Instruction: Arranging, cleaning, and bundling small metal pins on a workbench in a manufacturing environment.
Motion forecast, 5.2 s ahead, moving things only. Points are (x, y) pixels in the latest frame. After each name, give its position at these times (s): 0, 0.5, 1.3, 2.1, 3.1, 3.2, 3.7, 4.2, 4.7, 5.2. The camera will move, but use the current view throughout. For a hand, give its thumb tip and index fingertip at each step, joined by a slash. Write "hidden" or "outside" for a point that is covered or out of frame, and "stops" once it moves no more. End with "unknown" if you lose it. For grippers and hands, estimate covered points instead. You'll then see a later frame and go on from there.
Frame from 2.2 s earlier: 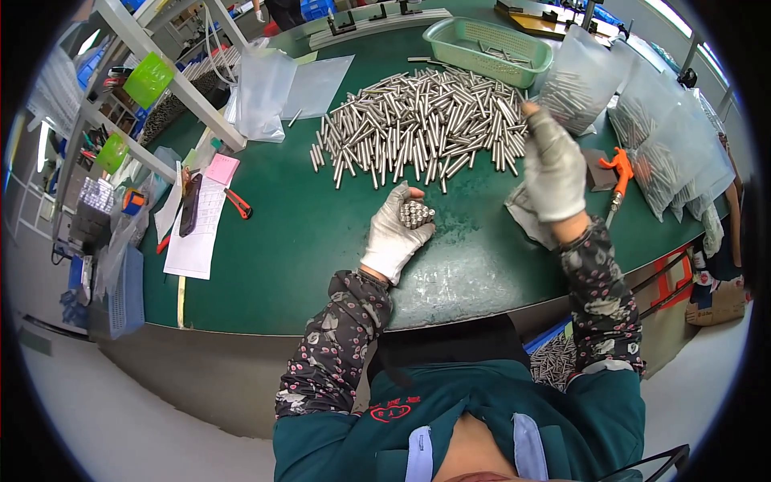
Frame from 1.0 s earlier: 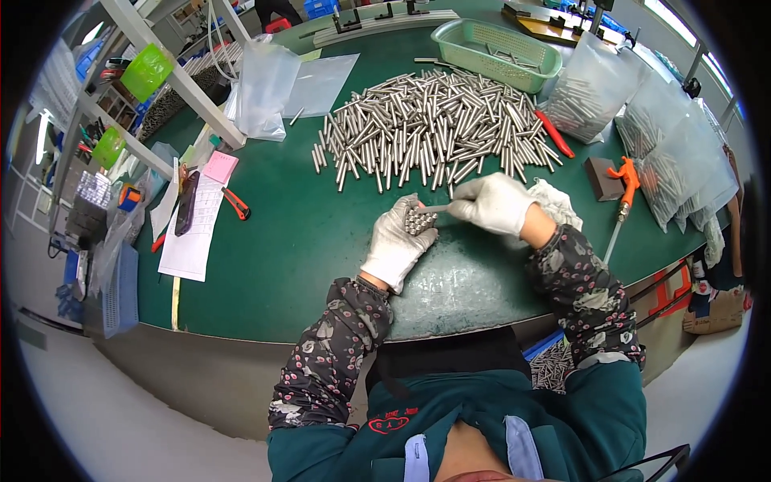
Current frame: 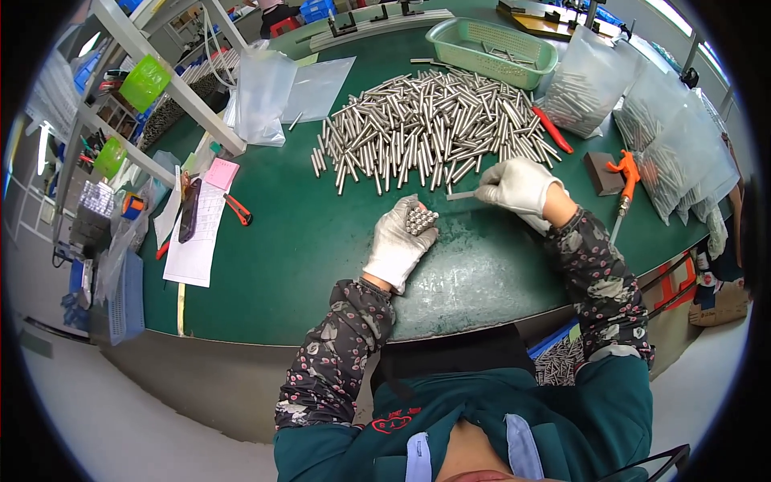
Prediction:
thin file with red handle: (478, 193) (451, 218) (462, 221) (443, 223) (458, 201) (440, 210) (469, 195) (455, 205) (448, 213) (475, 203)
left hand: (436, 233)/(422, 203) (436, 232)/(423, 205) (434, 233)/(421, 202) (437, 234)/(411, 182) (442, 238)/(413, 180) (435, 236)/(406, 181) (436, 238)/(415, 183) (440, 242)/(423, 191) (434, 245)/(425, 191) (440, 248)/(432, 190)
right hand: (472, 194)/(478, 193) (454, 218)/(457, 212) (461, 223)/(465, 217) (447, 222)/(454, 218) (462, 201)/(468, 200) (445, 211)/(454, 204) (471, 196)/(476, 191) (454, 207)/(457, 202) (454, 213)/(457, 206) (470, 203)/(474, 199)

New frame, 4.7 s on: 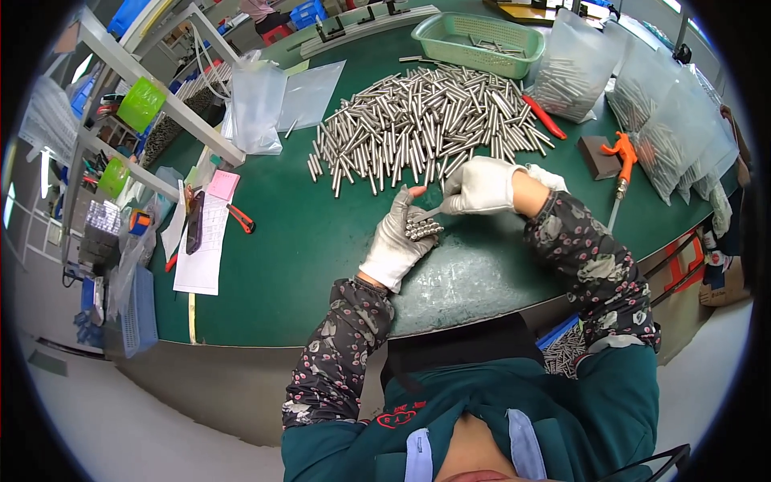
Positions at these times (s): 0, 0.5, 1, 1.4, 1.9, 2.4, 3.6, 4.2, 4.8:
thin file with red handle: (442, 208) (467, 196) (463, 211) (463, 202) (492, 215) (516, 213) stops
right hand: (451, 208)/(454, 200) (466, 197)/(470, 192) (463, 209)/(469, 203) (465, 203)/(473, 199) (492, 214)/(497, 209) (447, 226)/(447, 216) (437, 222)/(430, 210) (423, 227)/(427, 217) (441, 175)/(442, 169)

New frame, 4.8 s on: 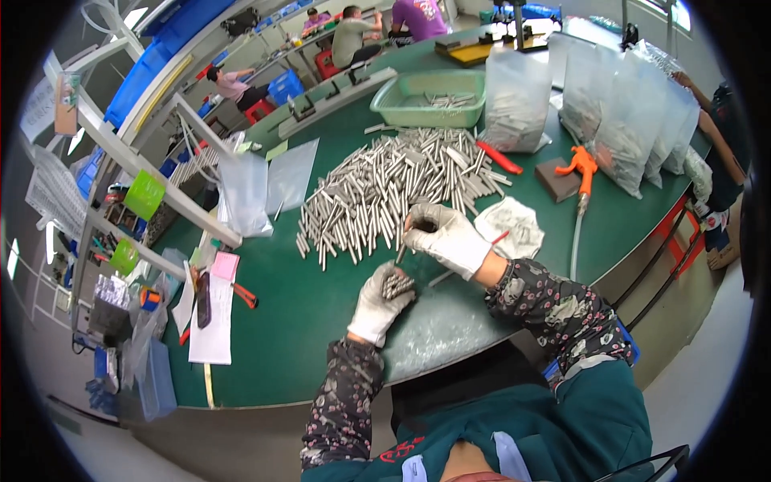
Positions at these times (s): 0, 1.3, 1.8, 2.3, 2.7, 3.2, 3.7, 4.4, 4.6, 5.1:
bundle of metal pins: (396, 286) (424, 286) (424, 286) (426, 285) (425, 283) (428, 283) (431, 282) (431, 282) (434, 280) (423, 287)
thin file with red handle: (470, 259) (470, 259) (470, 259) (470, 259) (470, 259) (464, 267) (458, 241) (436, 263) (448, 241) (445, 252)
left hand: (412, 296)/(396, 264) (439, 298)/(421, 258) (436, 295)/(424, 260) (438, 294)/(423, 255) (441, 297)/(423, 253) (442, 297)/(421, 248) (443, 293)/(405, 240) (445, 298)/(397, 242) (444, 298)/(396, 242) (438, 301)/(392, 244)
right hand: (405, 241)/(406, 235) (491, 246)/(488, 236) (506, 216)/(500, 211) (510, 249)/(525, 222) (494, 254)/(495, 237) (479, 267)/(479, 253) (474, 233)/(478, 224) (445, 259)/(450, 249) (448, 250)/(452, 241) (450, 251)/(448, 241)

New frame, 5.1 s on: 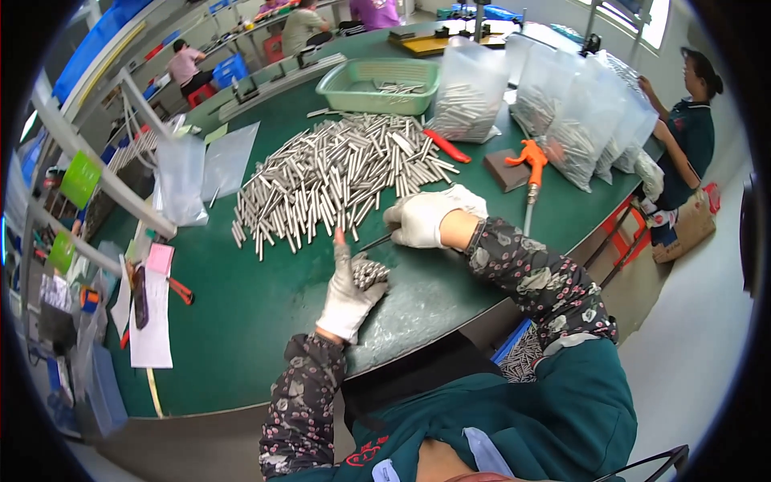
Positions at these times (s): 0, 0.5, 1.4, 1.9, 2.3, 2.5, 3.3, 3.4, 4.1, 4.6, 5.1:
brown sanding block: (506, 169) (502, 166) (386, 227) (399, 213) (400, 226) (375, 268) (422, 230) (418, 234) (442, 220) (375, 276) (376, 264)
orange air blow gun: (534, 157) (549, 157) (519, 162) stops
left hand: (384, 287)/(336, 226) (384, 293)/(344, 232) (392, 273)/(345, 225) (393, 282)/(345, 224) (397, 286)/(354, 224) (392, 276)/(343, 224) (395, 282)/(357, 223) (393, 280)/(360, 222) (393, 283)/(360, 225) (363, 252)/(361, 229) (393, 287)/(338, 229)
right hand: (397, 235)/(395, 224) (497, 175)/(506, 150) (395, 254)/(380, 229) (393, 245)/(384, 230) (403, 240)/(397, 225) (391, 272)/(380, 255) (416, 241)/(413, 229) (414, 245)/(409, 233) (438, 225)/(438, 214) (381, 286)/(370, 272) (385, 271)/(375, 254)

